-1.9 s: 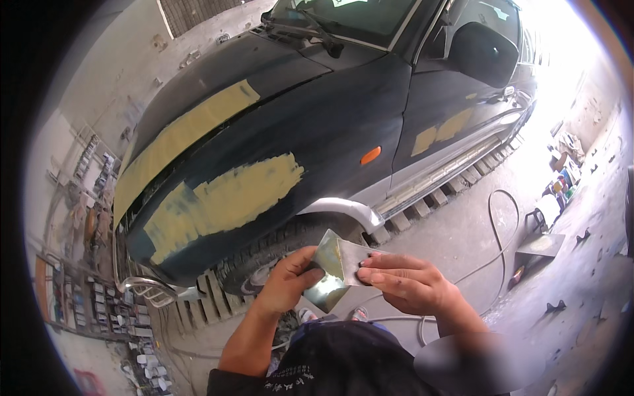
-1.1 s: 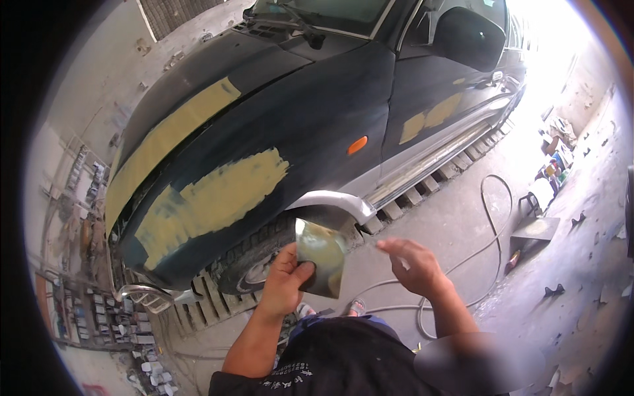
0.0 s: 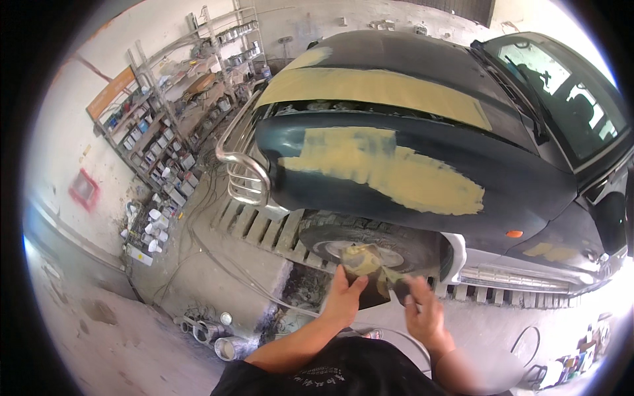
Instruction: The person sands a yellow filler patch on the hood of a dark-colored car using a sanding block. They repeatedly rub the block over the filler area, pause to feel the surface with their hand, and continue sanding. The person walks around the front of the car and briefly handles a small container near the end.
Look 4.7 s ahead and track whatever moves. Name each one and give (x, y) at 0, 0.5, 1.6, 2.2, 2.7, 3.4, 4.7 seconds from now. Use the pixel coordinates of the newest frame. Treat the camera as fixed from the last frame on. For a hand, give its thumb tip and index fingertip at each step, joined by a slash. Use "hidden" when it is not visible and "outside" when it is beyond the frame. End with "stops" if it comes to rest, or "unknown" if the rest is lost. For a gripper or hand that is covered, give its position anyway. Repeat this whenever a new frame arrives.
thin metal putty scraper: (364, 273) (259, 284) (226, 332) (203, 325) (166, 274) (132, 241) (108, 204)
thin metal putty scraper: (399, 284) (319, 293) (251, 287) (206, 299) (168, 252) (131, 208) (110, 194)
left hand: (363, 277)/(359, 260) (259, 288)/(254, 267) (224, 334)/(217, 329) (187, 305)/(185, 300) (160, 263)/(164, 266) (125, 238)/(129, 242) (107, 204)/(107, 203)
right hand: (410, 300)/(414, 279) (325, 282)/(329, 251) (248, 278)/(237, 257) (202, 297)/(184, 277) (167, 255)/(155, 248) (130, 203)/(129, 196) (111, 191)/(110, 187)

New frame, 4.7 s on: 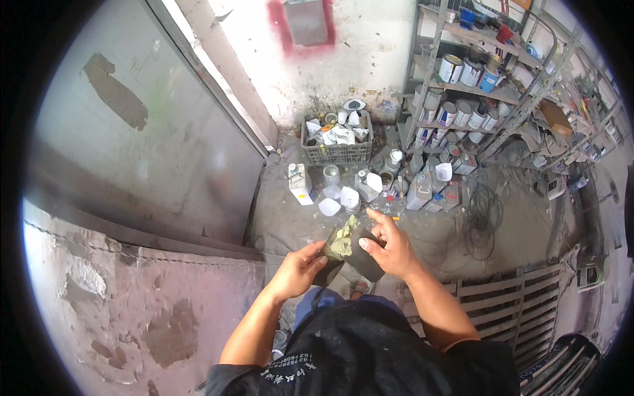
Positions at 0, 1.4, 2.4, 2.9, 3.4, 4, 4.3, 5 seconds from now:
thin metal putty scraper: (328, 265) (303, 118) (337, 101) (415, 136) (474, 202) (490, 195) (496, 174) (523, 192)
thin metal putty scraper: (357, 248) (319, 97) (348, 112) (429, 179) (472, 249) (493, 235) (502, 213) (521, 223)
left hand: (325, 260)/(329, 244) (291, 122)/(295, 119) (339, 105)/(343, 100) (419, 146)/(421, 132) (470, 214)/(478, 198) (490, 204)/(496, 195) (497, 181)/(503, 169) (519, 196)/(525, 187)
right hand: (364, 243)/(370, 213) (323, 90)/(331, 78) (354, 116)/(375, 97) (430, 186)/(460, 175) (470, 250)/(508, 244) (490, 237)/(517, 235) (499, 213)/(523, 217) (517, 226)/(542, 231)

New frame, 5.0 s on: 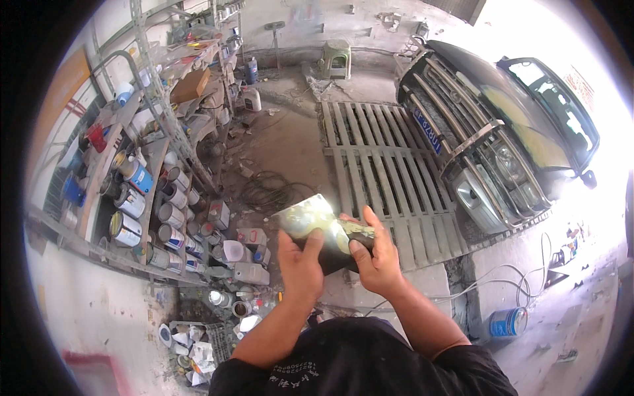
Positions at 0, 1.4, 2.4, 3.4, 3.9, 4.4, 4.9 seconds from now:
thin metal putty scraper: (309, 224) (455, 142) (427, 137) (432, 144) (441, 143) (436, 137) (433, 135)
thin metal putty scraper: (355, 241) (458, 161) (453, 144) (469, 160) (468, 141) (465, 134) (464, 128)
left hand: (316, 233)/(302, 218) (458, 143)/(453, 134) (435, 127)/(434, 133) (442, 139)/(440, 145) (455, 137)/(455, 145) (451, 132)/(450, 140) (450, 132)/(449, 142)
right hand: (356, 245)/(367, 210) (465, 177)/(470, 156) (455, 143)/(461, 133) (473, 163)/(479, 160) (470, 145)/(480, 137) (468, 137)/(478, 130) (467, 132)/(476, 125)

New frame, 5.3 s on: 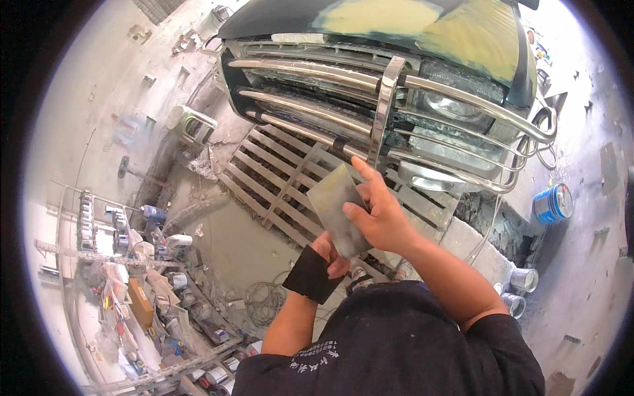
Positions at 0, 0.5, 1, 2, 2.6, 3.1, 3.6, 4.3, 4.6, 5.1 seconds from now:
thin metal putty scraper: (313, 275) (313, 274) (314, 266) (327, 239) (314, 244) (317, 259) (320, 260) (327, 230) (312, 230) (303, 214)
thin metal putty scraper: (340, 210) (348, 210) (354, 201) (347, 251) (358, 229) (330, 236) (324, 233) (367, 232) (359, 249) (331, 273)
left hand: (324, 230)/(345, 237) (326, 236)/(350, 236) (322, 219)/(342, 225) (315, 222)/(329, 218) (307, 220)/(326, 215) (314, 222)/(333, 210) (310, 220)/(330, 209) (318, 230)/(295, 205) (306, 235)/(288, 207) (305, 266)/(285, 199)
right hand: (352, 205)/(359, 161) (354, 202)/(361, 163) (362, 193)/(369, 159) (345, 243)/(341, 210) (363, 216)/(363, 170) (344, 230)/(343, 188) (341, 229)/(341, 183) (368, 221)/(364, 187) (362, 240)/(364, 201) (333, 258)/(328, 217)

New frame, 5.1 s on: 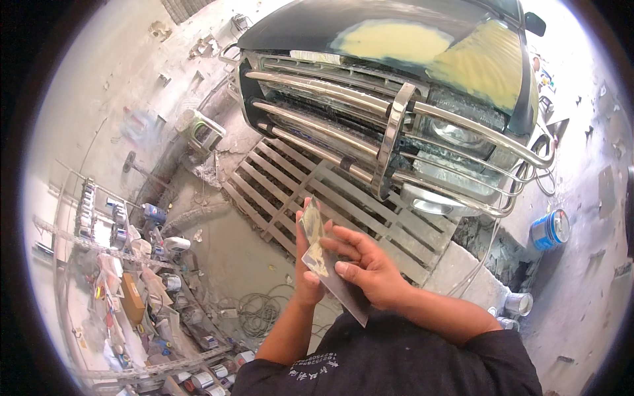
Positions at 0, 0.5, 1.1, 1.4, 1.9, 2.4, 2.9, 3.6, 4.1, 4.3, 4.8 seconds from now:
thin metal putty scraper: (313, 224) (318, 224) (318, 223) (310, 221) (300, 241) (294, 253) (290, 248) (279, 250) (309, 255) (321, 244) (314, 231)
thin metal putty scraper: (335, 281) (338, 277) (334, 265) (326, 270) (338, 233) (349, 228) (354, 263) (336, 232) (340, 256) (350, 238) (363, 205)
left hand: (313, 271)/(297, 209) (318, 275)/(307, 205) (318, 268)/(304, 207) (308, 274)/(299, 210) (316, 261)/(312, 232) (283, 245)/(285, 232) (284, 245)/(275, 235) (271, 246)/(270, 239) (312, 228)/(314, 226) (328, 221)/(328, 225) (322, 207)/(322, 210)
right hand: (338, 266)/(335, 229) (333, 251)/(328, 227) (336, 236)/(330, 218) (327, 241)/(321, 223) (350, 212)/(343, 196) (363, 227)/(360, 191) (360, 261)/(341, 241) (340, 233)/(347, 198) (339, 245)/(332, 210) (351, 231)/(347, 199) (367, 198)/(361, 168)

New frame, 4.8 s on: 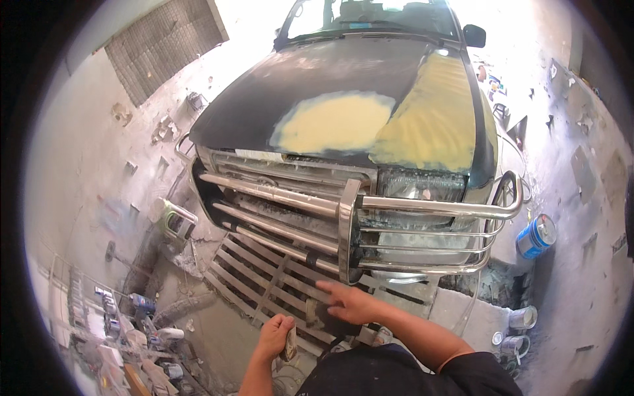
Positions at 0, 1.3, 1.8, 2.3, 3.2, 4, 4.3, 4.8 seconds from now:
thin metal putty scraper: (290, 343) (244, 305) (265, 313) (237, 264) (218, 283) (213, 278) (213, 281) (212, 283)
thin metal putty scraper: (329, 317) (269, 289) (278, 289) (257, 284) (233, 288) (235, 282) stops
left hand: (293, 321)/(293, 322) (255, 281)/(257, 285) (268, 285)/(277, 287) (232, 269)/(244, 269) (223, 289)/(224, 273) (217, 281)/(216, 264) (218, 280)/(217, 267) (216, 282)/(216, 269)
right hand: (331, 310)/(320, 282) (274, 285)/(273, 259) (293, 285)/(302, 259) (256, 299)/(269, 270) (235, 286)/(243, 258) (232, 280)/(244, 256) stops

